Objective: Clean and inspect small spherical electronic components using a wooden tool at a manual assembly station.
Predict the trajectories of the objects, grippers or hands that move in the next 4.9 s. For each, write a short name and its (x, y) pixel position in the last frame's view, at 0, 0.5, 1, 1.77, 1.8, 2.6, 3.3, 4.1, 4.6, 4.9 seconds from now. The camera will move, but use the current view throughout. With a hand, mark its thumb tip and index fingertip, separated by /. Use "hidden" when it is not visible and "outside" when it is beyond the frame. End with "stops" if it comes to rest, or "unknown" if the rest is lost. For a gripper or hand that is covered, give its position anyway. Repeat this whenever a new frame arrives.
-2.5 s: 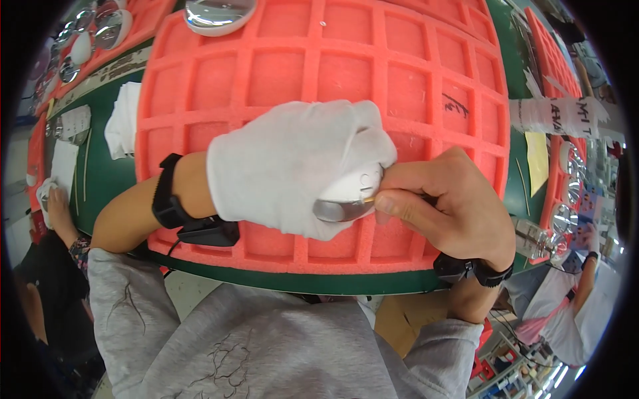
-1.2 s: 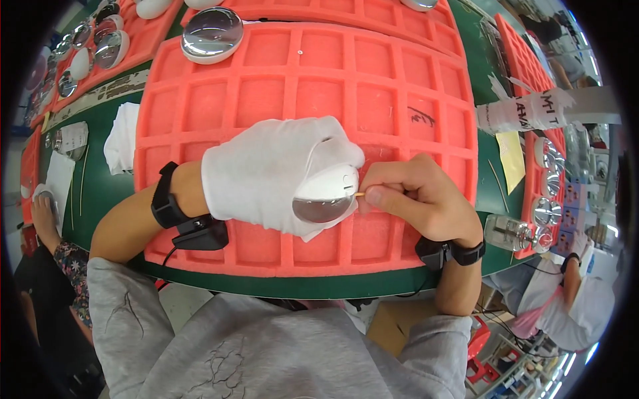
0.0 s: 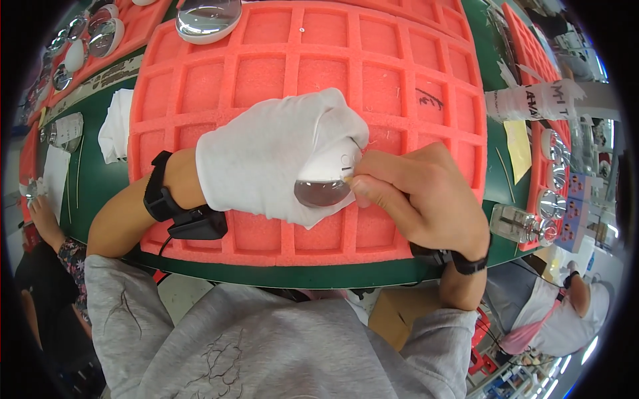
white and chrome spherical component: (326, 177) (340, 181) (333, 183) (342, 181) (342, 180) (341, 188) (339, 185) (323, 175) (326, 182) (326, 183)
thin wooden stick: (348, 179) (384, 185) (377, 189) (388, 186) (388, 185) (382, 180) (395, 186) (363, 191) (358, 190) (357, 190)
left hand: (330, 201)/(348, 155) (328, 192)/(337, 159) (326, 200)/(343, 163) (324, 195)/(340, 155) (325, 195)/(344, 155) (326, 191)/(341, 146) (317, 184)/(332, 147) (317, 208)/(352, 155) (323, 200)/(356, 153) (323, 200)/(356, 153)
right hand: (362, 186)/(364, 189) (364, 187)/(368, 175) (366, 185)/(370, 170) (359, 192)/(377, 174) (360, 192)/(378, 172) (364, 187)/(373, 183) (372, 207)/(399, 212) (377, 199)/(373, 198) (374, 195)/(372, 192) (374, 191)/(374, 193)

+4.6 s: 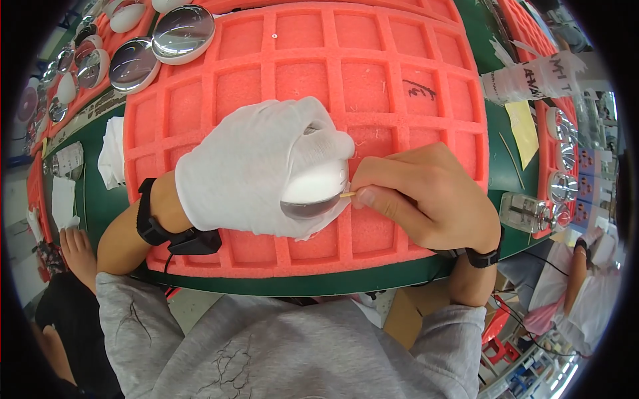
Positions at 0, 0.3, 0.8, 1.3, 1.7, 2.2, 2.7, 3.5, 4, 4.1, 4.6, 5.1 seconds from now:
thin wooden stick: (347, 195) (346, 194) (339, 198) (344, 195) (339, 199) (343, 198) (339, 205) (347, 194) (350, 194) (346, 197) (338, 202) (337, 206)
right hand: (365, 198)/(363, 194) (364, 194)/(365, 196) (353, 198)/(358, 204) (356, 194)/(357, 199) (352, 202)/(354, 204) (352, 201)/(354, 202) (351, 207)/(355, 206) (356, 195)/(356, 203) (356, 196)/(361, 213) (357, 199)/(358, 210) (347, 202)/(356, 217) (348, 200)/(356, 213)

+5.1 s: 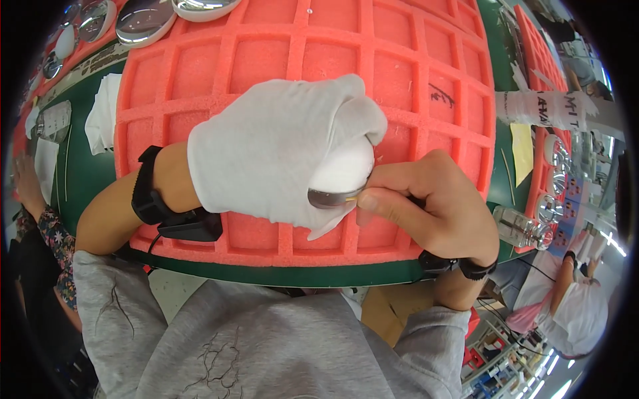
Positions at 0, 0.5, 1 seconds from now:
thin wooden stick: (352, 199) (368, 189) (361, 192)

